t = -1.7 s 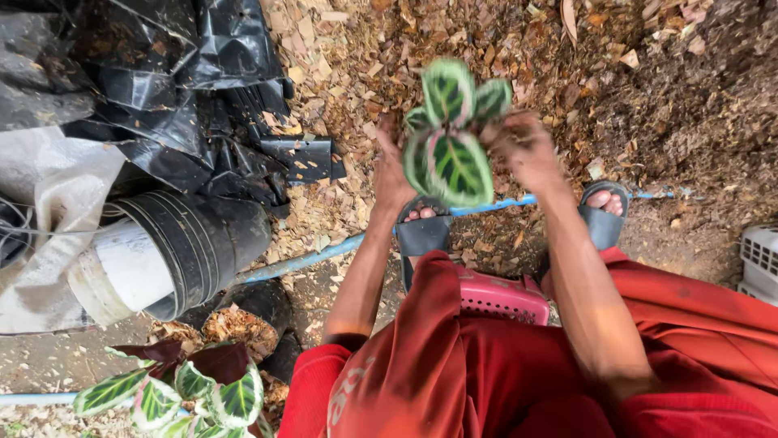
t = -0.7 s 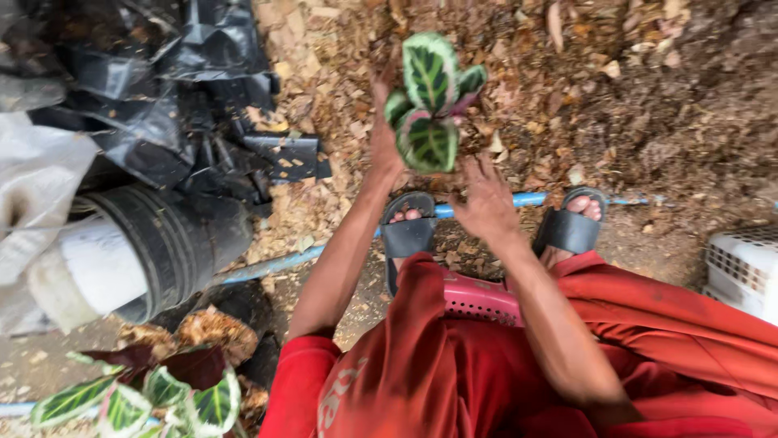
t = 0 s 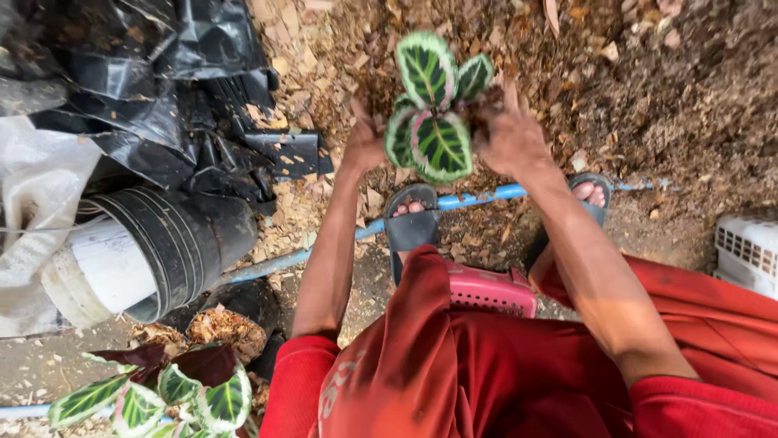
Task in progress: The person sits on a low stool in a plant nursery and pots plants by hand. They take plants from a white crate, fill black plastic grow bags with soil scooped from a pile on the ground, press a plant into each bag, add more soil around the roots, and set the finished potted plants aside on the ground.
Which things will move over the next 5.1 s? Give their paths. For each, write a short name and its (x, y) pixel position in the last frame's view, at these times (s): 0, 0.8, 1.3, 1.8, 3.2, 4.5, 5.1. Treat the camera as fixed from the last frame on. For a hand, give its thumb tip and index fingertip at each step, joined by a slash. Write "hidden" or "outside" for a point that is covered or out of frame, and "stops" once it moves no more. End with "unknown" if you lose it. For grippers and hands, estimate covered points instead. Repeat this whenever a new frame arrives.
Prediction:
green calathea potted in a black bag: (433, 119) (411, 145) (299, 366) (290, 401) (290, 401) hidden hidden
black plastic grow bag: (286, 153) (286, 153) (286, 153) (286, 153) (354, 90) (448, 126) (463, 97)
left hand: (408, 139)/(396, 77) (397, 157)/(402, 174) (337, 368)/(332, 354) (332, 351)/(356, 320) (358, 151)/(351, 153) (432, 125)/(431, 121) (391, 124)/(391, 114)
right hand: (480, 135)/(478, 103) (490, 109)/(498, 109) (471, 112)/(473, 106) (473, 128)/(478, 117) (463, 144)/(438, 112) (457, 142)/(459, 135) (535, 105)/(540, 88)

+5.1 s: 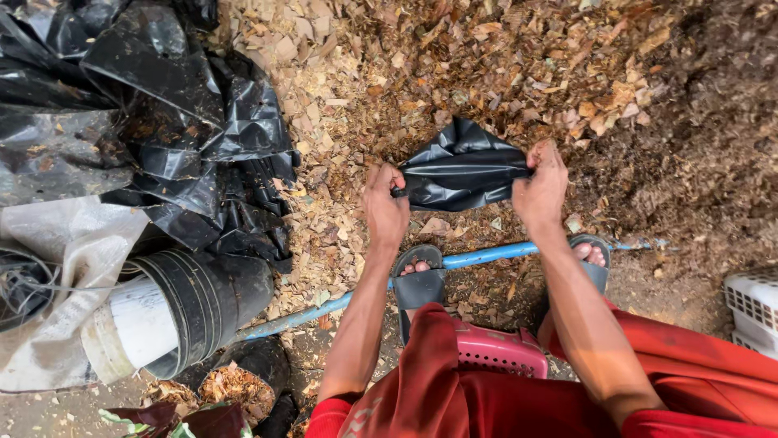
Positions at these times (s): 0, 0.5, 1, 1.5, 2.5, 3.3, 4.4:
black plastic grow bag: (463, 170) (507, 177) (540, 192) (523, 194) (537, 206) (445, 162) (466, 182)
left hand: (400, 192)/(400, 185) (461, 206)/(459, 200) (497, 253)/(530, 241) (495, 241)/(477, 217) (526, 264)/(545, 262) (439, 173)/(438, 152) (385, 174)/(405, 177)
right hand: (531, 175)/(534, 161) (471, 188)/(474, 173) (493, 201)/(498, 189) (507, 190)/(514, 178) (493, 207)/(504, 195) (492, 173)/(522, 164) (542, 156)/(533, 152)

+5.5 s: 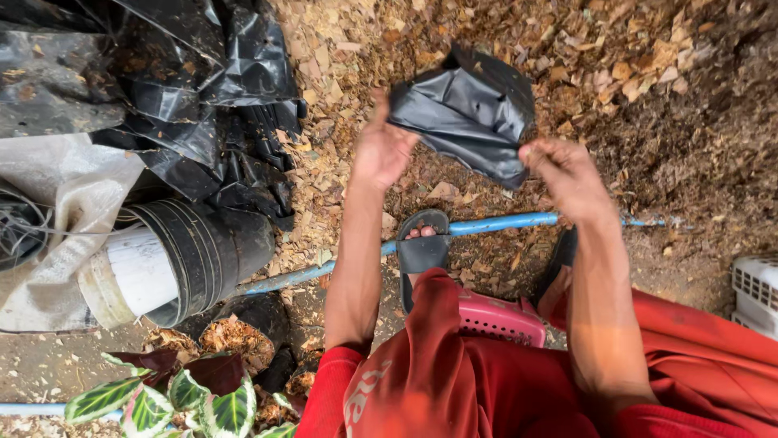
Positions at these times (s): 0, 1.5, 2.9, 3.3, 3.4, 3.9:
black plastic grow bag: (466, 114) (456, 106) (422, 118) (431, 158) (428, 158) (437, 166)
left hand: (386, 94)/(407, 84) (398, 124)/(422, 116) (422, 106)/(428, 125) (448, 167)/(435, 180) (436, 168)/(429, 177) (470, 185)/(458, 183)
right hand: (515, 159)/(513, 170) (517, 157)/(535, 146) (525, 94)/(541, 93) outside outside (512, 87)/(526, 3)

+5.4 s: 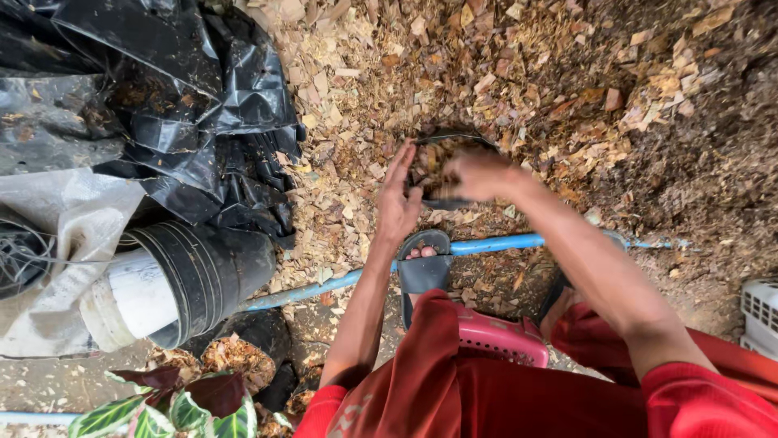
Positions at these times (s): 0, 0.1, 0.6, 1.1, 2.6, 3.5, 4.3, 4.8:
black plastic grow bag: (450, 170) (437, 171) (378, 189) (480, 156) (473, 145) (470, 140) (463, 152) (471, 142)
left hand: (409, 193)/(410, 144) (398, 207)/(394, 156) (355, 225)/(340, 172) (448, 189)/(447, 123) (436, 174)/(446, 133) (430, 169)/(428, 118) (413, 165)/(389, 134) (420, 127)/(425, 123)
right hand: (451, 182)/(449, 169) (440, 132)/(447, 126) (514, 123)/(497, 86) (563, 126)/(536, 100) (565, 150)/(541, 106) (479, 162)/(476, 157) (526, 153)/(528, 141) (443, 158)/(436, 133)

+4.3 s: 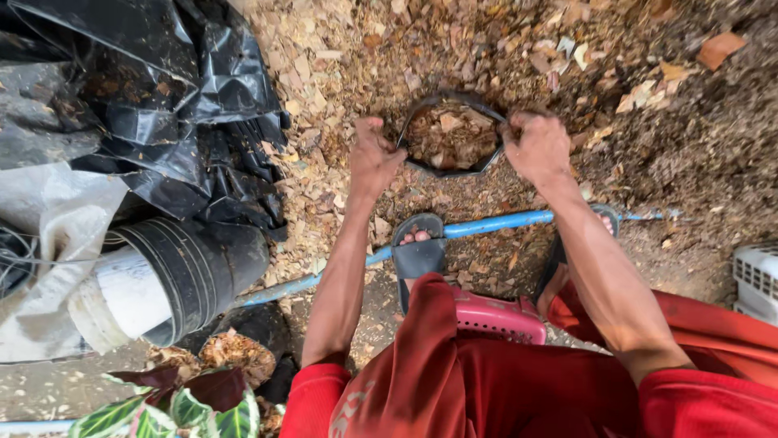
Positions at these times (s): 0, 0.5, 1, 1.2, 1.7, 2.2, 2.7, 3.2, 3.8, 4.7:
left hand: (402, 151)/(376, 121) (407, 111)/(412, 108) (424, 171)/(381, 134) (417, 167)/(384, 129) (442, 177)/(445, 176) (444, 179)/(438, 170) (384, 138)/(371, 114) (420, 165)/(387, 134) (401, 165)/(395, 141) (466, 130)/(457, 92)
right hand: (514, 133)/(517, 121) (432, 142)/(423, 118) (468, 156)/(448, 153) (440, 168)/(435, 171) (471, 159)/(460, 162) (456, 127)/(450, 123) (500, 136)/(507, 131) (456, 132)/(456, 125) (526, 155)/(521, 142) (715, 121)/(730, 116)

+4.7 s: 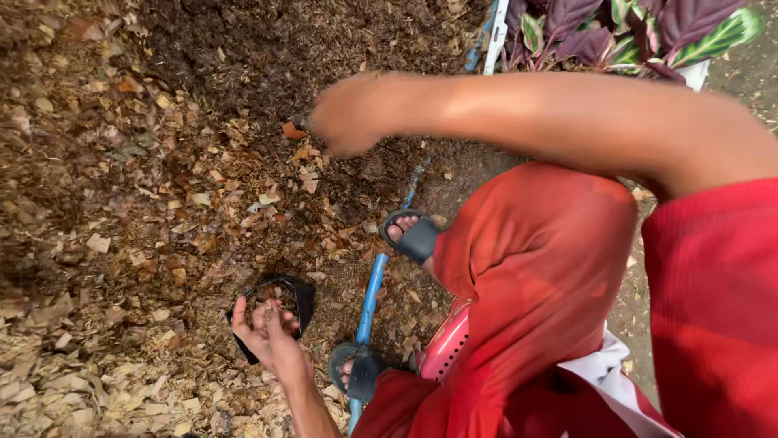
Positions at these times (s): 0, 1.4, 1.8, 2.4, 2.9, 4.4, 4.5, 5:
calathea seedling with green and purple leaves: hidden (299, 6) (135, 302) (229, 321) (295, 308) (360, 328) stops
left hand: (272, 306)/(244, 300) (254, 310)/(235, 295) (234, 306)/(220, 293) (274, 301)/(270, 309) (307, 300)/(306, 304) (317, 314)/(314, 310) (319, 312)/(308, 311) (321, 309)/(282, 313)
right hand: (336, 153)/(344, 137) (333, 58)/(318, 37) (254, 300)/(218, 288) (321, 193)/(340, 163) (282, 206)/(258, 162) (302, 295)/(293, 266) (301, 309)/(275, 297) (306, 295)/(301, 301)

